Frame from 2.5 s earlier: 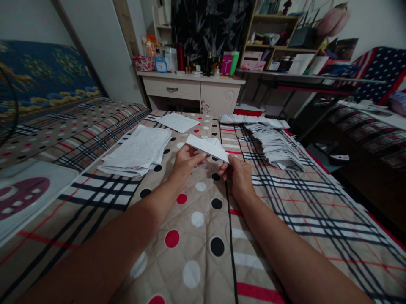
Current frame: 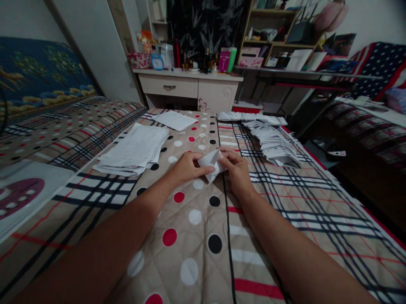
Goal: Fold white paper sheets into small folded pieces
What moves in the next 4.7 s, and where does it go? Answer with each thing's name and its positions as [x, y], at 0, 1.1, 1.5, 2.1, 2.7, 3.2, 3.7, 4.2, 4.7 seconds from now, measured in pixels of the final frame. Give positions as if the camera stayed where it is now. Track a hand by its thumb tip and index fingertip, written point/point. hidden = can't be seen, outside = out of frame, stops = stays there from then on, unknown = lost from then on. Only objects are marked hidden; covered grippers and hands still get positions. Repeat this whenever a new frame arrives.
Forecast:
folded white paper sheet: [213, 164] [212, 167] [213, 165] [212, 169] [213, 167] [212, 172] [215, 176] [211, 153] [202, 150]
left hand: [215, 170]/[207, 169] [214, 174]/[214, 154] [208, 162]/[212, 151] [207, 158]/[209, 155] [210, 159]/[213, 160] [213, 161]/[212, 158] [218, 172]/[213, 171] [211, 160]/[212, 161] unknown
right hand: [219, 156]/[218, 160] [216, 159]/[216, 162] [218, 155]/[219, 164] [213, 159]/[220, 167] [218, 159]/[219, 165] [213, 158]/[218, 157] [216, 155]/[219, 168] [222, 152]/[221, 150] [217, 155]/[217, 150]

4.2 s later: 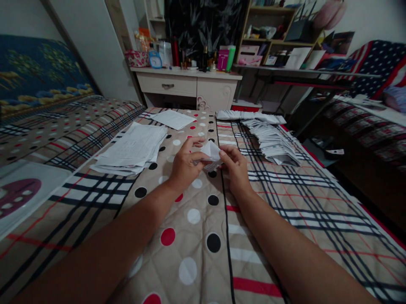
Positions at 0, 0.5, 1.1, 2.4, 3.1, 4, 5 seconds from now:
folded white paper sheet: [210, 152] [200, 149] [213, 146] [211, 166] [211, 167] [211, 171] [211, 170]
right hand: [221, 151]/[220, 149] [215, 154]/[216, 149] [221, 153]/[222, 156] [218, 162]/[217, 159] [214, 156]/[220, 163] [217, 154]/[218, 163] [227, 147]/[221, 157]

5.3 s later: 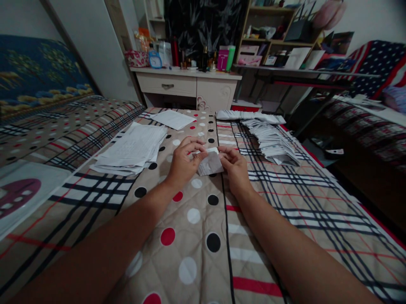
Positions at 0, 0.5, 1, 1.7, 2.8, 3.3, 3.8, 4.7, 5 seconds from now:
left hand: [207, 152]/[205, 154] [209, 153]/[206, 152] [213, 158]/[208, 159] [205, 168]/[196, 168] [198, 169]/[204, 169] [199, 172]/[203, 174] [202, 174]/[200, 175] [209, 167]/[196, 166] [202, 159]/[199, 161]
right hand: [216, 155]/[218, 150] [215, 154]/[215, 155] [213, 154]/[213, 154] [213, 163]/[216, 162] [215, 164]/[211, 170] unknown

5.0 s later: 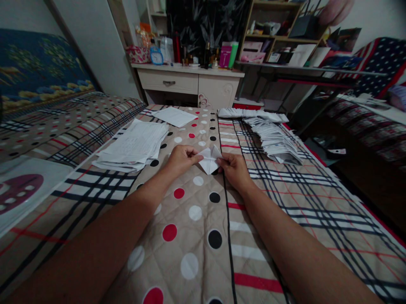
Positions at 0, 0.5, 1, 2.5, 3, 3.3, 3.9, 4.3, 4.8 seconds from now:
left hand: [204, 157]/[201, 158] [194, 155]/[204, 157] [194, 162]/[200, 164] [205, 161]/[201, 156] [203, 156]/[204, 157] [203, 155]/[205, 155] [205, 156]/[208, 156] [206, 157]/[209, 156] [207, 161]/[212, 160]
right hand: [216, 161]/[215, 167] [225, 158]/[223, 161] [224, 167]/[216, 166] unknown

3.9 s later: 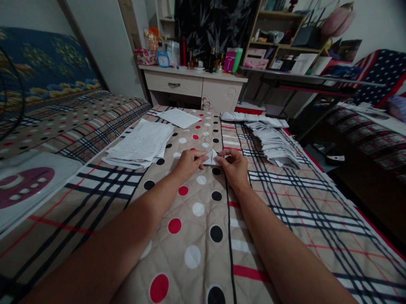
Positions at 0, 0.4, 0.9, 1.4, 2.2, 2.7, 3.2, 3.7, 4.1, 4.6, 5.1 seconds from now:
folded white paper sheet: [212, 158] [212, 159] [214, 161] [213, 163] [209, 162] [207, 153] [207, 155] [207, 156] [206, 160] [201, 157] [211, 147]
left hand: [208, 157]/[211, 157] [209, 158]/[212, 157] [210, 161]/[215, 161] [211, 160]/[214, 162] [222, 166]/[213, 171] [215, 157]/[207, 162] [216, 158]/[207, 165] [217, 160]/[207, 167] [210, 151]/[203, 165] [189, 138]/[186, 152] [216, 155]/[206, 134]
right hand: [217, 157]/[219, 156] [215, 158]/[217, 155] [216, 157]/[218, 158] [213, 157]/[216, 163] [214, 157]/[216, 162] [212, 154]/[218, 166] [213, 157]/[218, 169] [214, 155]/[214, 167] [210, 160]/[215, 174] [209, 161]/[214, 174] [218, 153]/[216, 166]

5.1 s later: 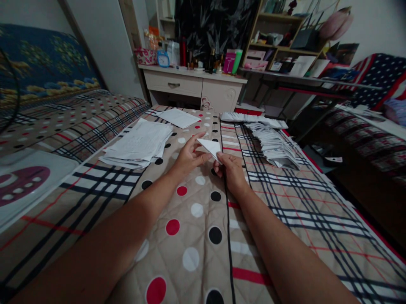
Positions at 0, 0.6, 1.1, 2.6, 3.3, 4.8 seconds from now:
folded white paper sheet: [211, 147] [208, 150] [205, 151] [209, 156] [209, 165] [209, 156]
left hand: [215, 155]/[206, 134] [209, 156]/[210, 141] [206, 156]/[209, 144] [216, 163]/[209, 161] [216, 166]/[210, 150] [210, 153]/[210, 150]
right hand: [217, 153]/[216, 167] [216, 155]/[215, 168] [211, 157]/[211, 172] [216, 155]/[217, 166] [214, 156]/[214, 160] [215, 155]/[212, 157]

